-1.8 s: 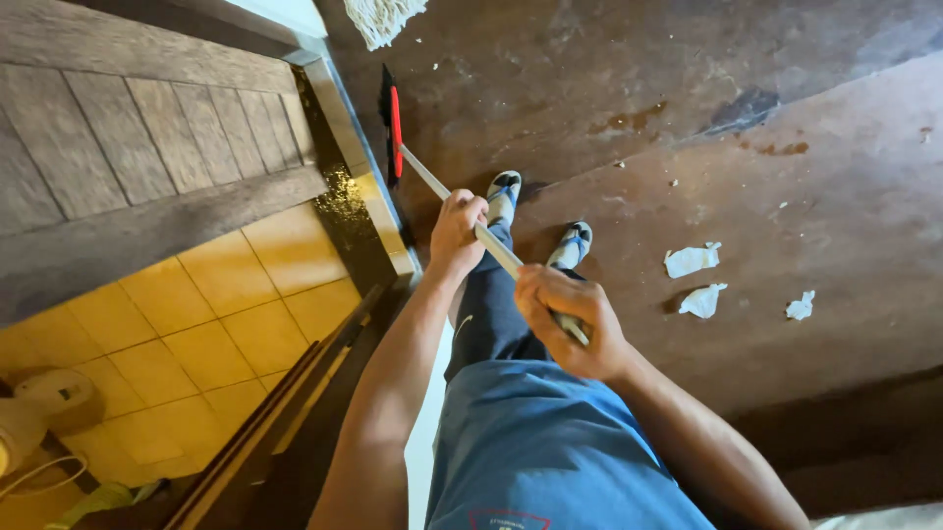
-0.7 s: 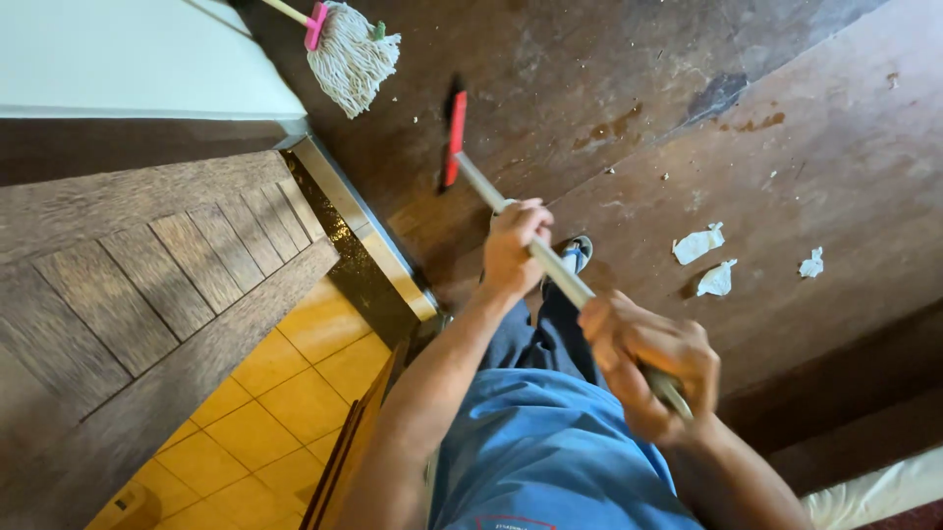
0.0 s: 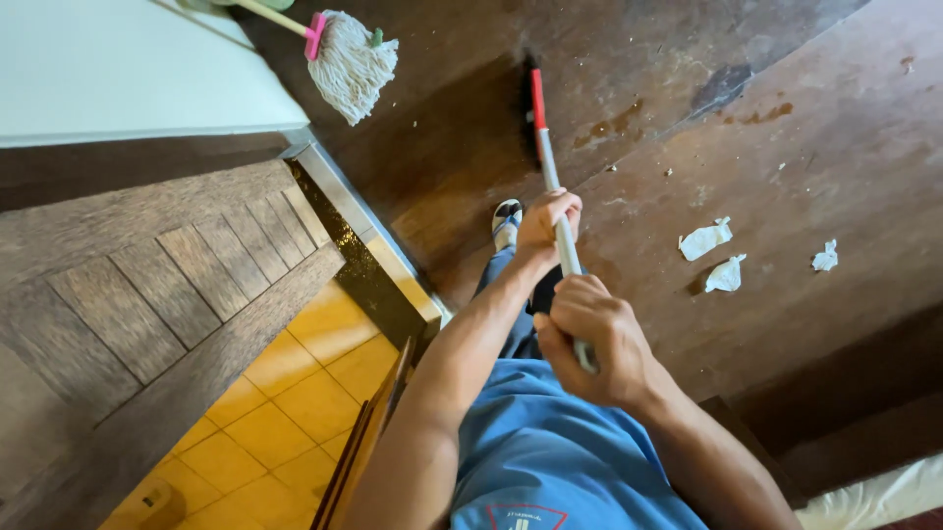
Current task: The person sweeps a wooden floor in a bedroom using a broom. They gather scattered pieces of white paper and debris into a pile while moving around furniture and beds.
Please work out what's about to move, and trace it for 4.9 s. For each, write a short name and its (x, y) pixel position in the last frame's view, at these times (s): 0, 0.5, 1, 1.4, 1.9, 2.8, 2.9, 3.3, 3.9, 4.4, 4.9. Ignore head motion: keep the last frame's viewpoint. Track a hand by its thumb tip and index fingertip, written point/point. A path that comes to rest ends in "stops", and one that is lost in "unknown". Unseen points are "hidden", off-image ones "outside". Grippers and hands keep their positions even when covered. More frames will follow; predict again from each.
broom with red head and grey handle: (554, 188) (565, 178) (703, 136) (780, 98) (729, 124) outside outside outside outside outside outside
left hand: (573, 205)/(576, 211) (575, 196)/(578, 202) (678, 165)/(686, 174) (742, 151)/(753, 163) (693, 171)/(698, 176) (632, 66)/(647, 60) (592, 63)/(597, 61) (684, 48)/(691, 50) outside outside outside
right hand: (538, 319)/(575, 347) (683, 272)/(726, 312) (737, 247)/(767, 272) outside (826, 211)/(859, 250) (874, 69)/(896, 122) (815, 20)/(824, 74) outside/(826, 5) outside outside outside

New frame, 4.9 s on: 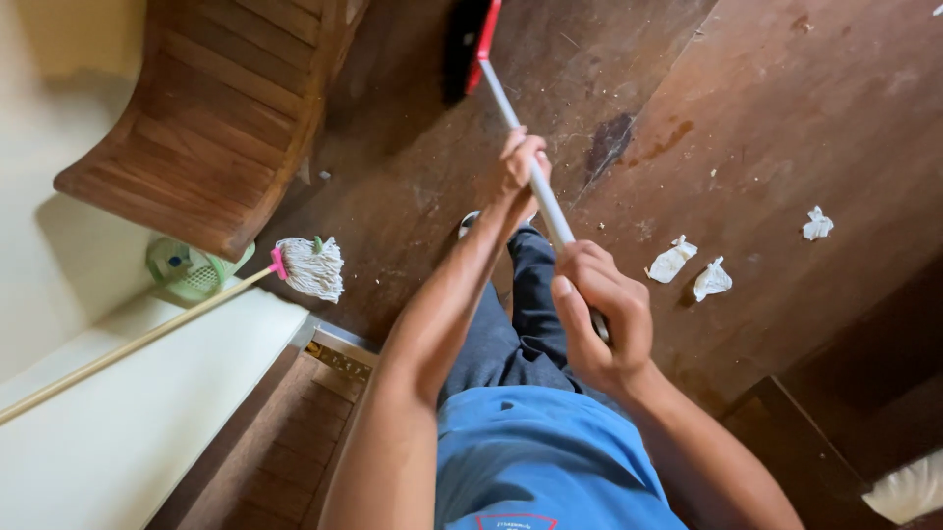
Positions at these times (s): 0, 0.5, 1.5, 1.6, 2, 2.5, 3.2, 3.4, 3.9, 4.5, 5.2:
broom with red head and grey handle: (525, 147) (538, 225) (540, 173) (542, 172) (629, 134) (541, 44) outside outside outside outside outside
left hand: (542, 153)/(544, 147) (560, 229)/(574, 223) (558, 188)/(563, 190) (555, 190)/(560, 193) (622, 161)/(624, 158) (557, 100)/(563, 110) (544, 60)/(548, 62) outside/(605, 8) outside outside (616, 54)/(617, 43)
right hand: (561, 277)/(571, 320) (696, 402)/(708, 423) (652, 370)/(700, 406) (610, 338)/(655, 365) (557, 338)/(603, 357) (665, 240)/(717, 286) outside/(614, 28) outside unknown

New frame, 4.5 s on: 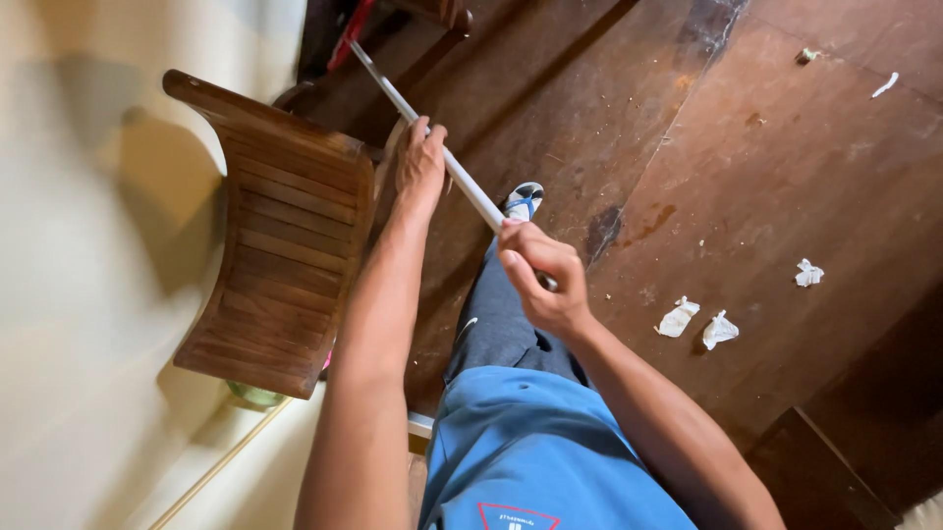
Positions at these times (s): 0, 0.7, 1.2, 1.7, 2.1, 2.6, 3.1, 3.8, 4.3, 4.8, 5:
broom with red head and grey handle: (430, 143) (576, 208) (648, 137) (757, 205) (880, 273) (807, 244) outside (777, 251) (774, 179) outside (862, 217)
left hand: (441, 142)/(448, 138) (586, 233)/(586, 226) (622, 135)/(645, 130) (746, 231)/(721, 240) (822, 293)/(778, 308) (753, 251)/(716, 258) outside/(913, 336) outside/(931, 288) (940, 275)/(893, 224) outside outside
right hand: (507, 253)/(525, 285) (613, 333)/(624, 385) (788, 264)/(764, 280) (880, 317)/(853, 370) outside (925, 398)/(902, 436) outside (677, 221)/(661, 248) (667, 143)/(656, 160) (783, 129)/(765, 153) (734, 156)/(718, 189)

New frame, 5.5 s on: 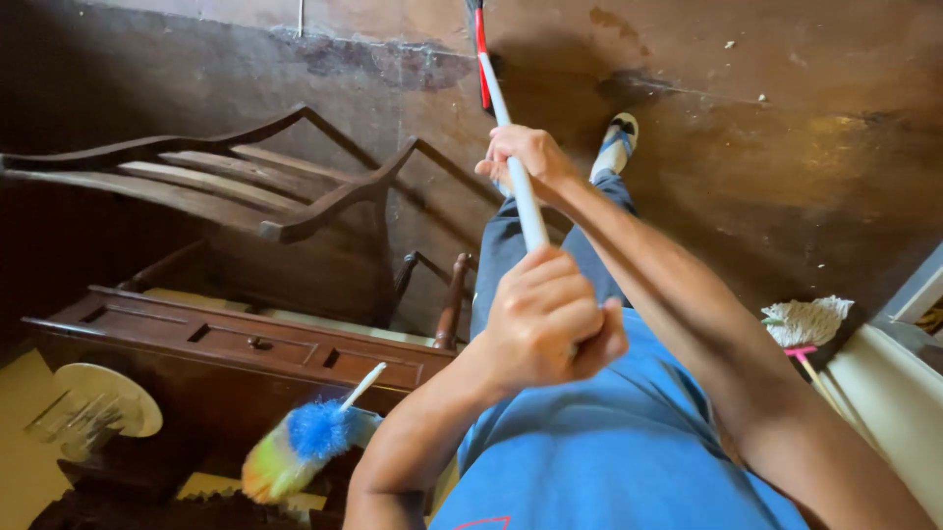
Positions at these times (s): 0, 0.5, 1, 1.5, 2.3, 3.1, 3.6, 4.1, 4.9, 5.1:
broom with red head and grey handle: (510, 147) (831, 160) (818, 125) (876, 95) outside outside outside outside outside outside
left hand: (621, 303)/(574, 340) (925, 315)/(828, 335) (927, 207)/(868, 249) outside (777, 37)/(709, 84) outside outside/(551, 41) outside outside outside
right hand: (479, 165)/(504, 172) (722, 175)/(744, 197) (698, 140)/(717, 155) (686, 184)/(716, 182) (635, 58)/(658, 80) outside/(512, 25) (545, 19)/(569, 48) outside/(535, 13) outside outside

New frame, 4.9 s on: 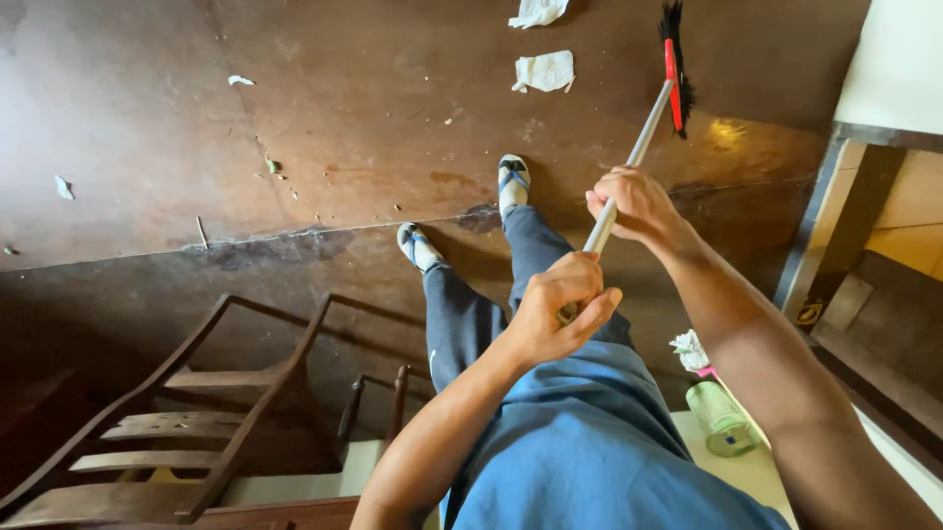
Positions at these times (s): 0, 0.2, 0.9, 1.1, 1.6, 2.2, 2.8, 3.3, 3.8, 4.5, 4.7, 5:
broom with red head and grey handle: (626, 177) (634, 144) (496, 173) (434, 212) (375, 276) (305, 292) (278, 371) (352, 354) (469, 405) (358, 393) (282, 415) (166, 493)
flat oblong white tissue: (544, 71) (544, 71) (491, 97) (423, 137) (328, 203) (271, 245) (345, 198) (345, 198) (345, 198) (345, 198) (210, 388) (73, 481)
crumpled triangular white tissue: (539, 12) (539, 12) (427, 60) (341, 133) (148, 266) (145, 283) hidden hidden hidden hidden hidden hidden
left hand: (616, 294)/(579, 320) (644, 253)/(608, 283) (551, 291)/(529, 343) (516, 338)/(499, 388) (348, 483)/(346, 505) (321, 409)/(327, 446) outside (396, 476)/(399, 507) outside (380, 509)/outside (321, 528)/outside outside
right hand: (591, 195)/(611, 210) (599, 172)/(623, 183) (484, 200)/(493, 205) (440, 231)/(466, 232) (404, 280)/(434, 287) (344, 283)/(373, 285) (334, 347)/(369, 353) (387, 329)/(415, 327) (474, 358)/(506, 366) (386, 355)/(412, 356) (317, 377)/(343, 377) (230, 441)/(259, 447)

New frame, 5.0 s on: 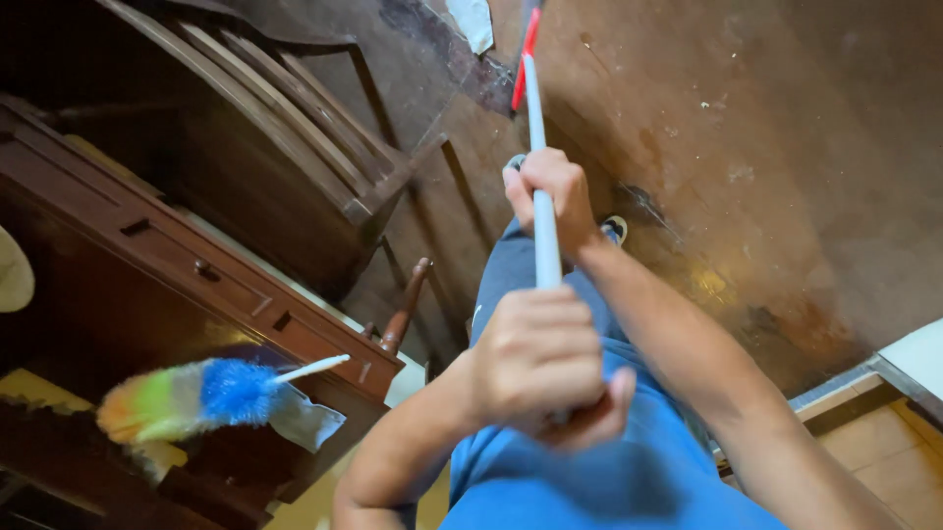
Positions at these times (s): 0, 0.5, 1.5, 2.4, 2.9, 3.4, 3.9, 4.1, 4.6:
broom with red head and grey handle: (539, 155) (521, 137) (937, 44) outside outside outside outside outside outside
left hand: (629, 386)/(569, 400) (614, 272)/(568, 298) outside outside outside outside unknown
right hand: (508, 169)/(535, 204) (497, 160)/(521, 181) (787, 107)/(805, 135) outside/(905, 17) outside outside outside outside outside

